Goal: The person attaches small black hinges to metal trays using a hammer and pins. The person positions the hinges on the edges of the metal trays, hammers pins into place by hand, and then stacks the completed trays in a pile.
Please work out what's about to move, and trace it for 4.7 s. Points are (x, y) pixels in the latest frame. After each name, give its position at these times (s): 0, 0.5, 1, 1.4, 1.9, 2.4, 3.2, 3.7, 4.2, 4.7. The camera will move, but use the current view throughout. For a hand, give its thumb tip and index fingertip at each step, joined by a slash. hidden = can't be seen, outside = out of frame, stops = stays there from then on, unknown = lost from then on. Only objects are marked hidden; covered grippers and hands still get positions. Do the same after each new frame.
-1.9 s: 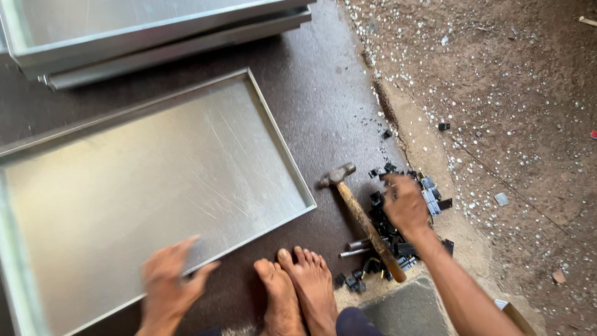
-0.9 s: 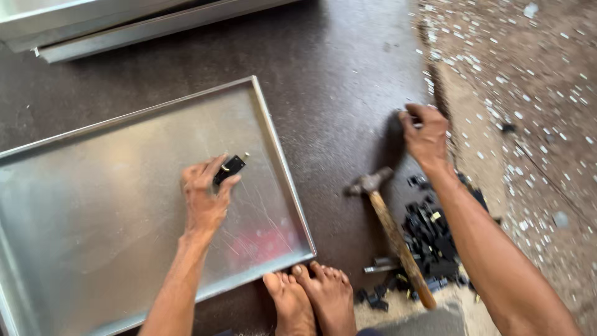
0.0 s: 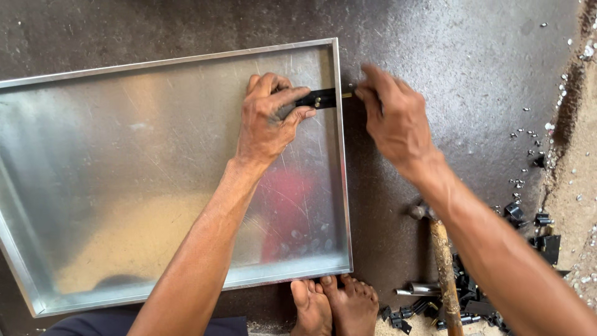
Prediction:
shallow metal tray: (177, 177) (184, 176) (169, 187) stops
wooden-handled hammer: (443, 266) (443, 266) (442, 255) (406, 164) (384, 140) (507, 176) (446, 194) (541, 130) (456, 114) (470, 191)
black hinge with brass pin: (319, 99) (330, 97) (337, 104) (329, 113) (322, 106) (344, 98) stops
thin steel rod punch: (413, 292) (413, 292) (413, 292) (413, 292) (413, 292) (413, 292) (334, 130) (349, 60) (347, 64) hidden
thick dark steel punch: (424, 287) (424, 287) (424, 287) (424, 287) (424, 287) (424, 287) (424, 287) (424, 287) (424, 287) (402, 208)
pointed steel awl: (285, 109) (296, 107) hidden hidden hidden hidden hidden hidden hidden (424, 182)
left hand: (316, 112)/(311, 88) (323, 105)/(317, 87) (331, 110)/(325, 94) (327, 108)/(320, 104) (327, 107)/(320, 103) (407, 265)/(420, 255) (345, 154)/(345, 120) (350, 65)/(358, 50) (346, 72)/(357, 57) (432, 259)/(435, 232)
right hand: (359, 87)/(361, 71) (346, 107)/(357, 112) (437, 281)/(460, 282) (414, 214)/(408, 215) (391, 180)/(395, 203) (498, 230)/(476, 244) (451, 236)/(441, 255) (539, 226)/(494, 227) (462, 187)/(449, 201) (481, 228)/(475, 254)

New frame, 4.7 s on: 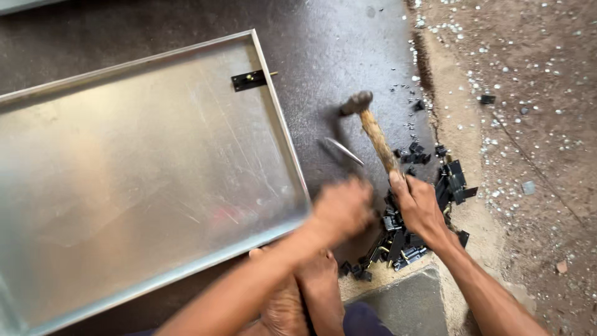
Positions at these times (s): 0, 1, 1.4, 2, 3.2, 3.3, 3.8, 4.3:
shallow metal tray: (131, 182) (131, 182) (131, 182) (131, 182) (131, 182) (131, 182) (131, 182) (104, 172)
wooden-handled hammer: (381, 149) (433, 83) (445, 61) (343, 144) (371, 201) stops
black hinge with brass pin: (249, 80) (249, 80) (249, 80) (249, 80) (245, 81) (254, 83) (227, 94) (227, 94)
thick dark steel punch: (306, 161) (243, 52) (250, 100) (201, 59) hidden hidden (357, 72) (357, 72)
pointed steel awl: (343, 151) hidden hidden hidden (218, 102) (225, 104) (215, 186) (96, 268)
left hand: (368, 211)/(364, 188) (248, 71)/(254, 53) (252, 82)/(254, 65) (231, 79)/(228, 67) (244, 99)/(230, 83) (246, 97)/(231, 91) (230, 179)/(221, 179) (145, 256)/(133, 260)
right hand: (395, 174)/(402, 199) (389, 110)/(373, 137) (416, 120)/(389, 129) (358, 179)/(359, 200) (388, 181)/(398, 189) (401, 110)/(406, 106) (396, 87)/(399, 85) (268, 121)/(264, 110)

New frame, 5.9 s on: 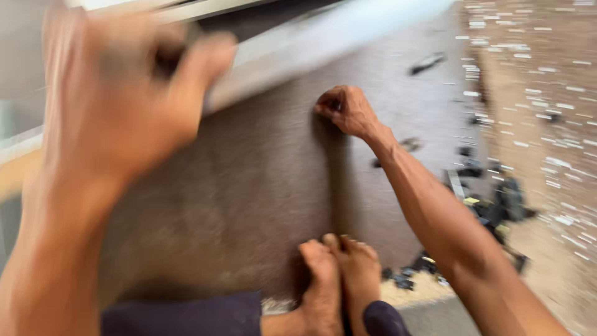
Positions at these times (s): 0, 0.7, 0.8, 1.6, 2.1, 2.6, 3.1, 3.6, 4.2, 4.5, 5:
shallow metal tray: (224, 51) (192, 186) (183, 185) (213, 171) (208, 172) stops
wooden-handled hammer: (410, 168) (410, 168) (410, 168) (410, 168) (383, 141) (344, 137) (350, 126) (368, 116) (360, 126) (437, 85) (413, 143)
pointed steel awl: hidden (258, 260) (244, 257) (270, 253) hidden hidden hidden hidden hidden hidden hidden
left hand: (210, 58)/(170, 62) (282, 257)/(262, 259) (274, 255)/(254, 256) (292, 243)/(274, 248) (287, 88)/(267, 51) (311, 102)/(286, 58) (313, 98)/(287, 60) (314, 102)/(286, 63) (311, 108)/(289, 48) (310, 104)/(284, 44) (309, 100)/(279, 40)
right hand: (325, 101)/(323, 99) (431, 113)/(428, 106) (396, 121)/(393, 118) (409, 209)/(432, 188) (397, 192)/(394, 198) (372, 177)/(376, 202) (371, 173)/(375, 193) (391, 173)/(388, 192) (378, 177)/(379, 194) (420, 148)/(406, 151) (388, 141)/(385, 156)

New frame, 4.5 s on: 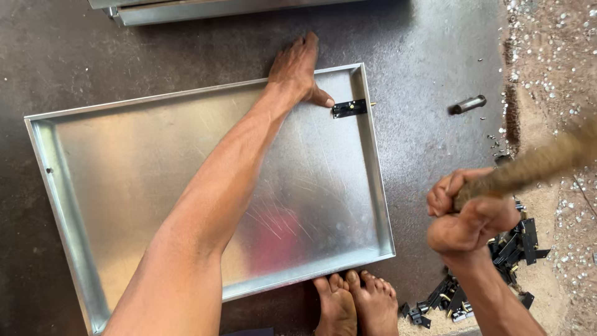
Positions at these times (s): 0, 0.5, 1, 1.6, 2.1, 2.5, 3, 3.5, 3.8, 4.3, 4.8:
shallow metal tray: (219, 191) (219, 191) (206, 170) (177, 236) hidden (179, 250) (189, 222) (197, 218) stops
wooden-handled hammer: (532, 166) (453, 185) (422, 192) (429, 241) stops
black hinge with brass pin: hidden hidden hidden hidden hidden hidden hidden (380, 278) (309, 240) (312, 225) (320, 232)
pointed steel awl: hidden hidden hidden hidden hidden hidden (276, 248) (346, 229) (253, 219) (273, 210) (281, 212)
left hand: (332, 111)/(310, 34) (331, 106)/(304, 30) (335, 81)/(318, 63) (304, 264)/(287, 266) unknown
right hand: (475, 213)/(450, 203) (424, 179)/(412, 188) (431, 220)/(435, 216) (389, 241)/(393, 228) (452, 332)/(515, 284) (313, 268)/(312, 256) (506, 244)/(519, 226) (397, 250)/(393, 239) (464, 148)/(469, 138) (421, 166)/(419, 163) (335, 197)/(336, 189)

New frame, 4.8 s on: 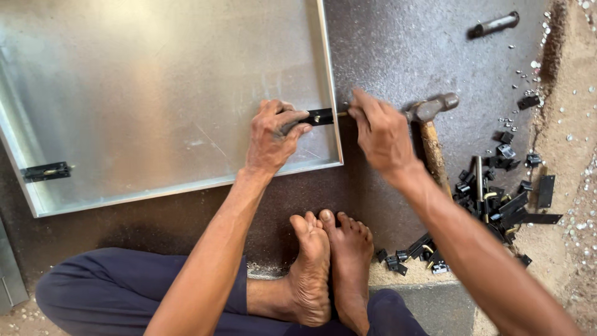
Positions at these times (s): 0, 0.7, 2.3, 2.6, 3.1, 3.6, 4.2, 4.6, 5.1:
wooden-handled hammer: (437, 163) (437, 163) (505, 217) (533, 237) (522, 159) (443, 152) (464, 201) (466, 191) outside
black hinge with brass pin: (317, 118) (345, 106) (352, 106) stops
thin steel rod punch: (479, 177) (479, 177) (463, 180) (472, 128) (351, 82) (352, 83) (423, 137) (466, 170) (466, 170)
thick dark steel punch: (493, 25) (493, 25) (493, 25) (493, 25) (493, 25) (493, 25) outside (361, 68) (353, 94)
pointed steel awl: (287, 127) (317, 117) hidden hidden hidden hidden hidden hidden hidden
left hand: (311, 130)/(308, 114) (336, 116)/(334, 101) (438, 161)/(445, 161) (454, 132)/(478, 128) (351, 89)/(355, 76) (347, 89)/(354, 79) (511, 18)/outside (365, 77)/(376, 52) (338, 86)/(354, 74)
right hand: (347, 110)/(349, 102) (380, 140)/(394, 124) (471, 250)/(447, 256) (500, 269)/(476, 276) (491, 222)/(466, 237) (433, 192)/(430, 200) (455, 232)/(443, 251) (457, 223)/(444, 244) (546, 260)/(504, 234)

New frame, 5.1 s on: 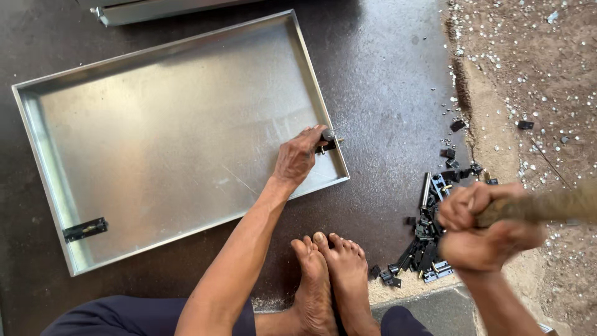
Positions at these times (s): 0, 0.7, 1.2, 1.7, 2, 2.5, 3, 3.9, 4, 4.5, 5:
wooden-handled hammer: (541, 205) (388, 200) (435, 228) (435, 228) (435, 228) (421, 226) (410, 224) (353, 192) (354, 188) (358, 189) (343, 189)
thick dark steel punch: (326, 136) (324, 140) (371, 210) stops
left hand: (314, 137)/(325, 127) (319, 140)/(325, 132) (332, 170)/(314, 149) (338, 193)/(311, 142) (313, 201)/(295, 191) (303, 194)/(294, 185) (306, 196)/(300, 191) (306, 196)/(302, 193) (307, 195)/(303, 192) (306, 196)/(301, 193) (305, 184)/(301, 177)
right hand: (488, 231)/(456, 220) (397, 226)/(399, 240) (445, 173)/(448, 171) (375, 188)/(371, 185) (355, 216)/(352, 209) (366, 199)/(372, 186) (427, 256)/(436, 251) (378, 229)/(379, 249) (378, 228)/(379, 246) (380, 230)/(380, 250) (374, 226)/(376, 244)

